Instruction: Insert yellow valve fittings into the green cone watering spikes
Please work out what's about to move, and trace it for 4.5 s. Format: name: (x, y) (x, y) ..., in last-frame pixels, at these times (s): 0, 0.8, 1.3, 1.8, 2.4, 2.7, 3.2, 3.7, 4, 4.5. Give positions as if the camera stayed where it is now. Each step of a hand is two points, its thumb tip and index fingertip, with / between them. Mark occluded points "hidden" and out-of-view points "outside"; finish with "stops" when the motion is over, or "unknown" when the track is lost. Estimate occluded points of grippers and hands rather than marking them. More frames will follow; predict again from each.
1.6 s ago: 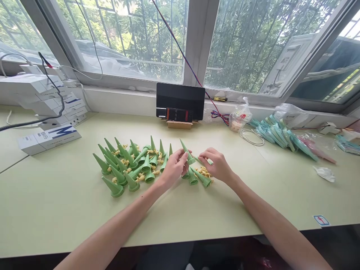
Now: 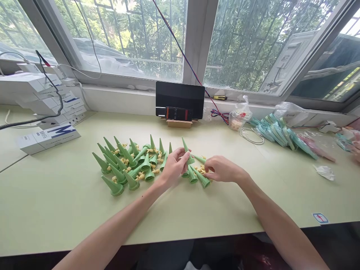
yellow valve fitting: (204, 170) (197, 156) stops
right hand: (206, 173)/(213, 176) (202, 157)/(201, 159) (200, 158)/(198, 160) (200, 158)/(199, 159) (203, 156)/(197, 156) (202, 157)/(196, 156) (201, 158)/(195, 158) (200, 158)/(196, 159) (199, 158)/(198, 162) (199, 157)/(198, 163)

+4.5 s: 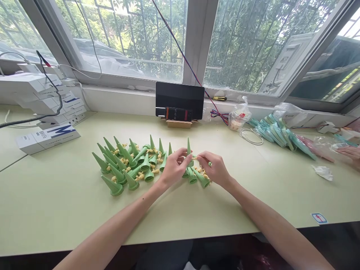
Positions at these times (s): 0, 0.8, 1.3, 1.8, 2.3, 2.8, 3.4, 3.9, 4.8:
right hand: (199, 157)/(198, 163) (198, 160)/(202, 169) (199, 158)/(201, 166) (196, 161)/(193, 158) (197, 162)/(200, 168) (198, 159)/(203, 169) (195, 162)/(194, 160) (196, 162)/(197, 165) (200, 155)/(204, 166)

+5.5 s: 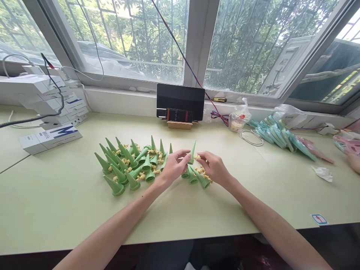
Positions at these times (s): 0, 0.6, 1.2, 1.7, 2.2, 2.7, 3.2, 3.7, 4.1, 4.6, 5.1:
left hand: (194, 154)/(193, 153) (194, 156)/(194, 153) (195, 158)/(195, 152) (193, 155)/(191, 153) (194, 156)/(192, 154) (194, 159)/(195, 156) (197, 161)/(198, 155) (194, 155)/(192, 154) (193, 155)/(191, 154) (195, 158)/(195, 154) (196, 159)/(197, 154)
right hand: (199, 159)/(197, 159) (199, 160)/(202, 168) (198, 157)/(200, 167) (195, 163)/(196, 162) (196, 164)/(198, 167) (199, 161)/(206, 169) (200, 155)/(205, 166) (197, 159)/(199, 165) (198, 160)/(197, 164) (197, 160)/(200, 168) (200, 157)/(203, 167)

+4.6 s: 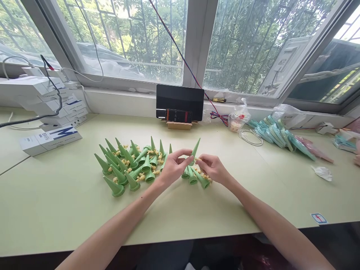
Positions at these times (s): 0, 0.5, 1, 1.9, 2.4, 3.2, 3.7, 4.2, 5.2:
right hand: (197, 160)/(200, 168) (199, 157)/(202, 167) (200, 155)/(201, 158) (200, 158)/(201, 162) (200, 155)/(206, 164) (198, 155)/(203, 165) (198, 159)/(199, 164) (197, 159)/(200, 166) (199, 157)/(202, 164)

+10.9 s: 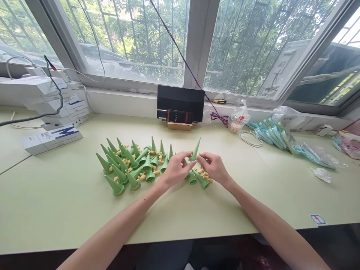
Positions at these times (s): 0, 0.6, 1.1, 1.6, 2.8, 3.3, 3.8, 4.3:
green cone watering spike: (195, 151) (188, 158) (187, 159) (189, 158) hidden hidden hidden hidden
yellow valve fitting: hidden hidden hidden hidden (204, 150) (198, 157) (199, 157) (204, 154)
left hand: (196, 161)/(195, 154) (192, 162)/(189, 161) (192, 159)/(191, 159) (199, 169)/(198, 175) (194, 161)/(195, 165) (194, 159)/(196, 163) (195, 159)/(194, 166) (195, 159)/(193, 166)
right hand: (198, 156)/(199, 164) (204, 153)/(203, 158) (206, 152)/(206, 154) (204, 159)/(204, 160) (206, 152)/(204, 153) (201, 157)/(197, 158) (201, 155)/(199, 158) (205, 151)/(204, 158)

